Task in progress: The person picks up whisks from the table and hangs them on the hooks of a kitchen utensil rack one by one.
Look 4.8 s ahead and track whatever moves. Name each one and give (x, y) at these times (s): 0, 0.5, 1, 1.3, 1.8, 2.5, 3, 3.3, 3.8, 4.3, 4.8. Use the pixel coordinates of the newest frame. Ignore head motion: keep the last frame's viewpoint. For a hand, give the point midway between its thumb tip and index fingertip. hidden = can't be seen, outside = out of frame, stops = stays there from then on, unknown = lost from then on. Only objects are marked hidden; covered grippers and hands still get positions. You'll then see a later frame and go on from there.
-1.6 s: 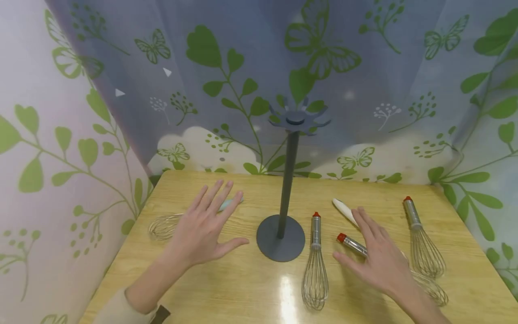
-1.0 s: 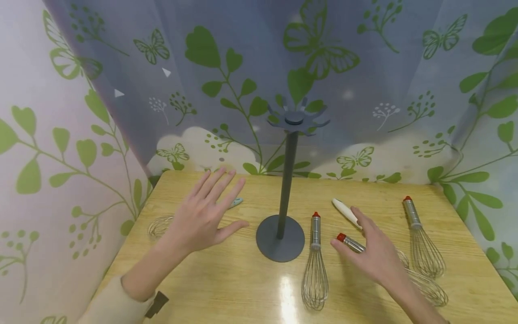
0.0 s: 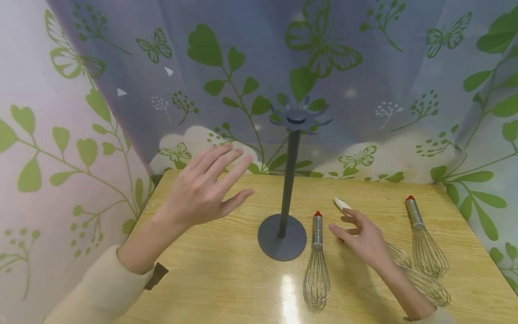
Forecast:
left hand: (253, 173) (256, 164) (257, 146) (263, 137) (278, 129) (286, 126) (285, 126) (284, 126) (284, 127) (280, 126) (279, 126)
right hand: (332, 213) (329, 213) (326, 215) (324, 215) (323, 215) (320, 215) (317, 215) stops

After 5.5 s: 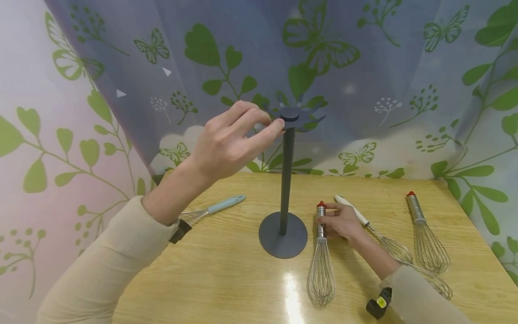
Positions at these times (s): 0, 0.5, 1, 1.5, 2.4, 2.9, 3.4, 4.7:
steel whisk with red cap: (321, 247) (321, 244) (321, 242) (322, 239) (320, 234) (318, 232) (315, 227) (308, 212)
right hand: (317, 210) (318, 207) (319, 205) (320, 201) (320, 197) (318, 195) (315, 191) (306, 181)

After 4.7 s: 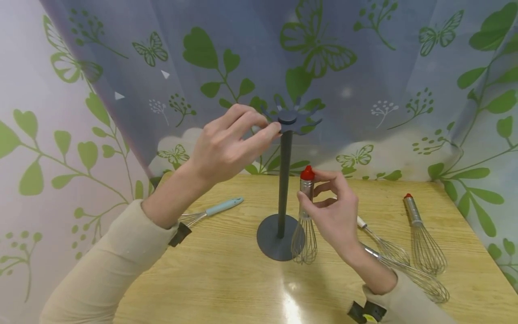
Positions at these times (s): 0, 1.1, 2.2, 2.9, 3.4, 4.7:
steel whisk with red cap: (305, 214) (305, 205) (312, 195) (316, 190) stops
right hand: (304, 182) (305, 172) (309, 159) (312, 154) (313, 150) (305, 149)

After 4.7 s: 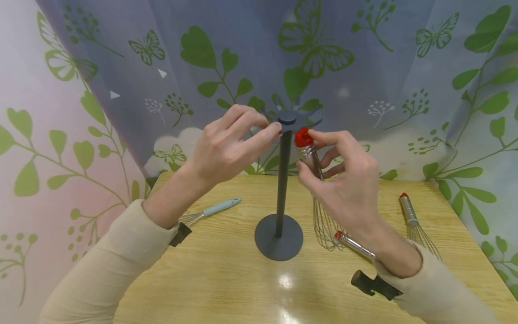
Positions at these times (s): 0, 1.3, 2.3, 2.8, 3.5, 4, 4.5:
steel whisk with red cap: (317, 186) (304, 183) (296, 178) stops
right hand: (305, 150) (299, 152) (296, 151) stops

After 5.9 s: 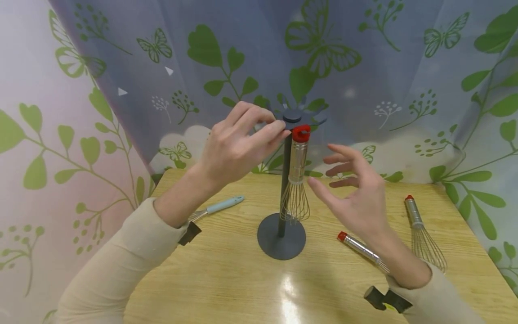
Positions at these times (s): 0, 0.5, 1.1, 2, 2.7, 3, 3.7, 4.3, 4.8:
right hand: (316, 163) (321, 173) (322, 178) (334, 195) (341, 207) (341, 212) (342, 220) (345, 225) (346, 229)

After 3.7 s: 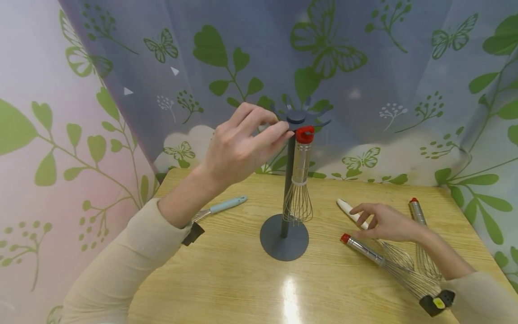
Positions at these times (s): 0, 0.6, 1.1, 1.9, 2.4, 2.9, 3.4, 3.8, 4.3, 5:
right hand: (346, 222) (348, 227) (350, 230) (351, 236) (350, 238) (348, 240) (347, 240) (344, 236) (342, 233) (340, 224)

